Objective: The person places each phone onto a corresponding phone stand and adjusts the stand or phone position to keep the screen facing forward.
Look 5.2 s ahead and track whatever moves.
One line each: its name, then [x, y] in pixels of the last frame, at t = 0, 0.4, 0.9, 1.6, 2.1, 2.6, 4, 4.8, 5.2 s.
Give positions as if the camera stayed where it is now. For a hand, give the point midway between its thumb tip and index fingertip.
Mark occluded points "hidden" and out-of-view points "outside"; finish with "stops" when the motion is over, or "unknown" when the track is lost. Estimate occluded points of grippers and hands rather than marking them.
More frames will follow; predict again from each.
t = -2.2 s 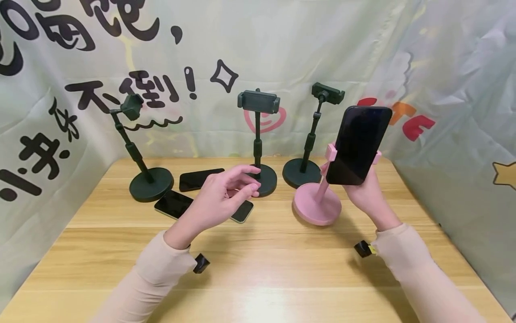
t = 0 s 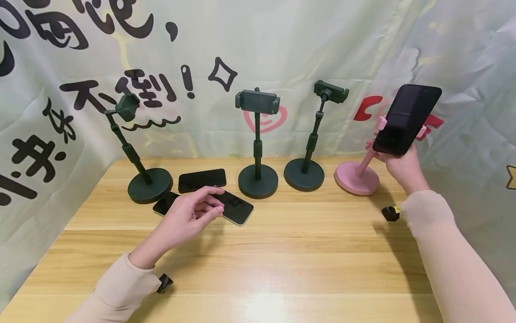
left hand: [228, 204] [226, 205] [225, 207] [226, 208] [229, 207] [228, 207] [241, 209] [244, 210] [245, 209]
right hand: [379, 139] [381, 135] [381, 134] [376, 142] [374, 142] [374, 144] [346, 156] [319, 136] [316, 137]

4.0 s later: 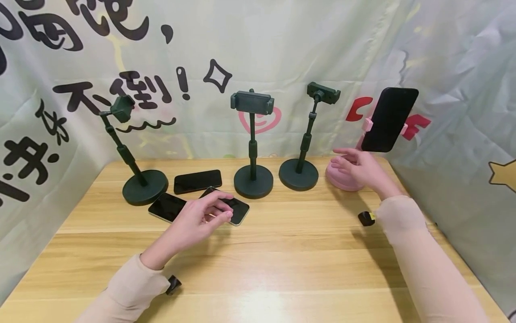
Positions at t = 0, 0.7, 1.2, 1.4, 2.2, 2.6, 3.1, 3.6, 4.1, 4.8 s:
dark green phone stand: [306, 143] [306, 143] [306, 144] [305, 146] [305, 157] [304, 167] [301, 179] [295, 186] [286, 194] [273, 203]
left hand: [237, 209] [240, 209] [241, 208] [246, 209] [257, 212] [263, 220] [267, 232] [265, 232] [261, 230] [248, 224]
right hand: [339, 156] [312, 136] [310, 137] [309, 139] [309, 155] [307, 164] [303, 181] [298, 190] [288, 189] [271, 197]

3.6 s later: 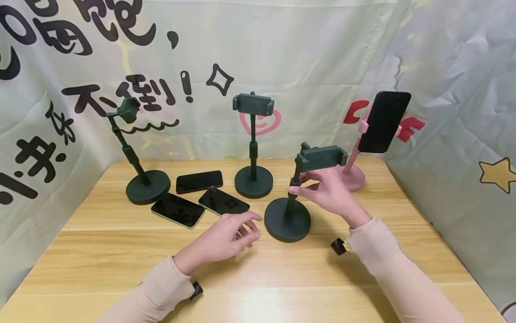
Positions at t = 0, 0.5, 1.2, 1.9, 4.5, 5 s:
dark green phone stand: [294, 186] [285, 193] [273, 202] [262, 212] stops
left hand: [265, 229] [261, 227] [249, 221] [238, 215] [226, 218] [230, 220]
right hand: [296, 188] [287, 188] [271, 195] [260, 208] [241, 198] [247, 195]

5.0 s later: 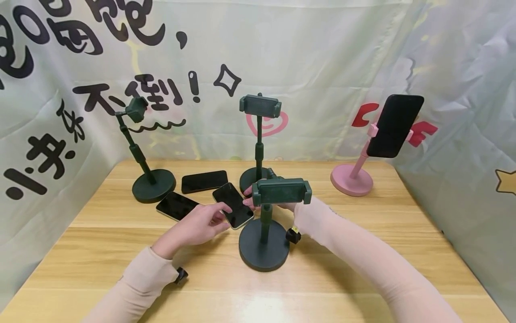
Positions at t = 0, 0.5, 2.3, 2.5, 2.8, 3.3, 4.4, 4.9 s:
silver-edged phone: [234, 205] [235, 203] [247, 187] [251, 183] [266, 176] [280, 168] [298, 156] [308, 151]
left hand: [234, 221] [236, 224] [240, 218] [237, 207] [239, 197] [248, 192] [266, 202] [269, 197]
right hand: [252, 196] [248, 199] [265, 173] [263, 175] [271, 171] [286, 167] [302, 147] [315, 138]

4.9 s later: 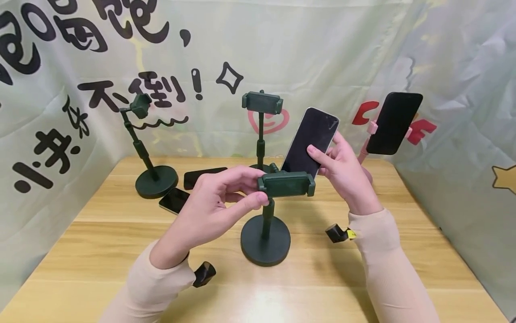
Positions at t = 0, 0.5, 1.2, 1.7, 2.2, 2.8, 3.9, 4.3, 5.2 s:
silver-edged phone: [309, 148] [325, 136] [357, 128] [366, 126] [359, 116] [325, 112] [306, 130] stops
left hand: [270, 192] [267, 184] stops
right hand: [315, 135] [330, 128] [363, 124] [373, 125] [365, 117] [330, 110] [306, 125] stops

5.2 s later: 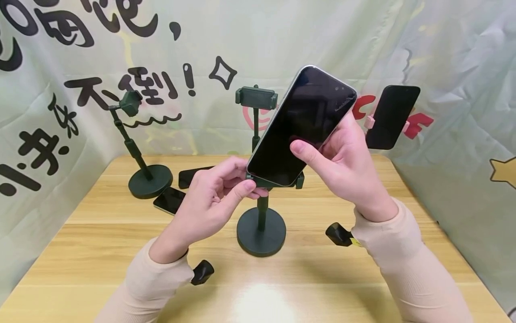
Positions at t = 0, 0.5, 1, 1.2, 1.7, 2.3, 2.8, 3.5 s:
silver-edged phone: [302, 127] [302, 127] [302, 134] [298, 137] [290, 138] [288, 138] [286, 142] [285, 155]
right hand: [299, 124] [301, 125] [301, 134] [296, 138] [290, 136] [302, 99] [298, 105] [299, 124]

